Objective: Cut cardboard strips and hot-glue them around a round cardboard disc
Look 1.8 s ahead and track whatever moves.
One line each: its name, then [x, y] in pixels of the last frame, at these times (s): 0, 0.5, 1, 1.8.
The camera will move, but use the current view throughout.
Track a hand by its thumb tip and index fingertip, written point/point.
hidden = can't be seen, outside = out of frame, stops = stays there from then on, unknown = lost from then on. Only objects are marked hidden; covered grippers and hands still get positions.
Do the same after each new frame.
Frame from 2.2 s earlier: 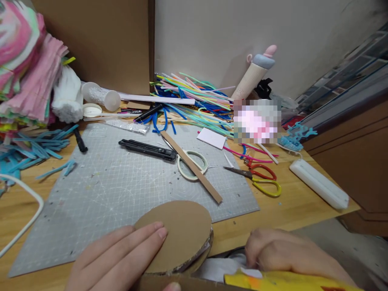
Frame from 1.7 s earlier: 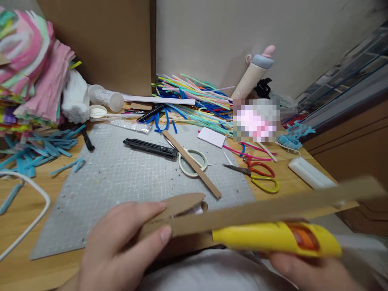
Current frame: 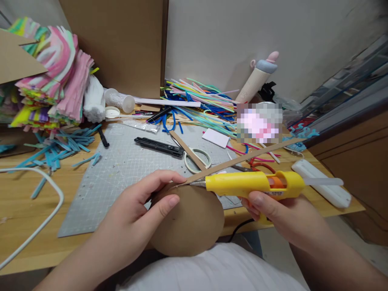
yellow hot glue gun: [258, 184] hidden hidden [268, 192]
round cardboard disc: [187, 220] [184, 218] [184, 218] [178, 215]
long cardboard strip: [233, 162] [232, 160] [231, 159] [222, 157]
left hand: [176, 196]/[182, 183] [172, 195]/[175, 181] [170, 194]/[173, 180] [160, 195]/[160, 180]

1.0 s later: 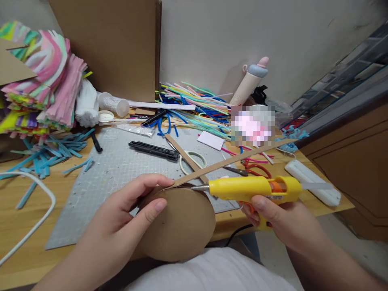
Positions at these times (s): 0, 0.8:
long cardboard strip: [224, 163] [216, 161]
left hand: [164, 200]/[167, 186] [154, 201]/[154, 185]

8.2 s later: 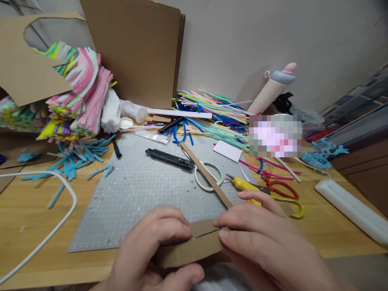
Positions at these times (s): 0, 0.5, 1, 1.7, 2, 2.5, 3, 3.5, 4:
round cardboard disc: [199, 228] [198, 228] [192, 230] [207, 228] [214, 244] [205, 226] [203, 231] [201, 231] [202, 235]
long cardboard strip: [197, 248] [198, 247] [198, 247] [204, 249] [209, 236] [218, 205] [201, 219] [200, 220] [199, 225]
left hand: [196, 262]/[189, 237] [197, 260]/[189, 244] outside/[191, 233] [199, 254]/[199, 242] [192, 242]/[192, 238] [187, 221]/[186, 224] [184, 222]/[183, 225] [183, 224]/[182, 230] [183, 231]/[181, 232]
right hand: [234, 237]/[221, 248] [233, 238]/[220, 246] [234, 237]/[221, 246] [236, 245]/[224, 247] [247, 247]/[237, 238] [238, 228]/[231, 232] [239, 214]/[210, 219] [236, 211]/[209, 220] [237, 217]/[210, 224]

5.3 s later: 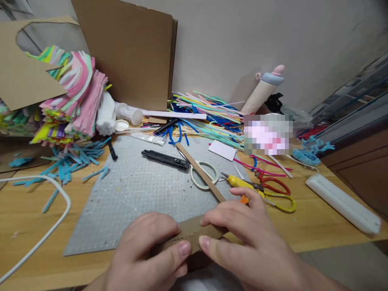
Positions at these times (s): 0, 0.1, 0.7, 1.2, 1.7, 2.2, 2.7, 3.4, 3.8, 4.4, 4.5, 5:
round cardboard disc: [191, 226] [191, 225] [185, 236] [187, 228] [186, 225] [187, 224] [186, 223] hidden hidden hidden hidden hidden
long cardboard strip: [195, 242] [195, 241] [188, 243] [187, 241] [188, 236] [188, 236] [187, 235] [195, 211] [195, 214] [199, 209] [201, 209] [193, 228]
left hand: [179, 250]/[189, 249] [182, 254]/[191, 249] [196, 249]/[207, 226] [195, 242]/[187, 235] [183, 254]/[160, 216] [153, 205]/[149, 220] [119, 194]/[125, 214] [188, 221]/[202, 217] [179, 225]/[186, 232] [189, 216]/[200, 217] [179, 216]/[196, 213] [187, 211]/[173, 226]
right hand: [202, 234]/[209, 235] [203, 228]/[207, 233] [202, 228]/[213, 247] [203, 231]/[206, 248] [223, 231]/[205, 241] [224, 233]/[206, 241] [223, 231]/[206, 241] [214, 216]/[203, 231] [222, 224]/[209, 239] [219, 222]/[212, 239] [220, 222]/[212, 239] [224, 235]/[215, 256]

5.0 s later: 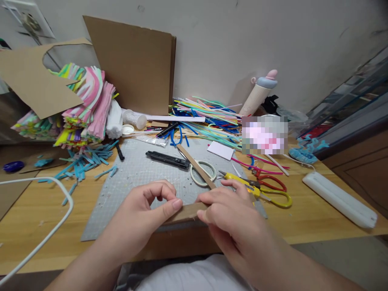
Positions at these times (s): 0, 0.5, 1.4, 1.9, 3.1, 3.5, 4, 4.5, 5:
yellow hot glue gun: [247, 186] [247, 186] [247, 186] [247, 186] [247, 186] [247, 186] [247, 186] [246, 194] [256, 183]
round cardboard disc: hidden hidden hidden hidden [196, 207] [195, 212] [194, 204] [171, 200] [156, 191]
long cardboard strip: [189, 212] [186, 213] [185, 216] [189, 215] [204, 185] [205, 198] [195, 190] [125, 176] [125, 162]
left hand: [183, 198]/[173, 211] [145, 171]/[142, 192] [161, 184]/[153, 194] [173, 221]/[185, 199] [179, 205]/[176, 190] [193, 213]/[181, 175] [192, 211]/[190, 207] [170, 201]/[161, 194] [151, 183]/[153, 179]
right hand: [215, 218]/[206, 232] [218, 215]/[209, 229] [218, 220]/[208, 234] [216, 219]/[208, 233] [205, 205]/[194, 199] [198, 209]/[185, 206] [229, 194]/[224, 175] [238, 196]/[254, 207] [251, 192]/[251, 195]

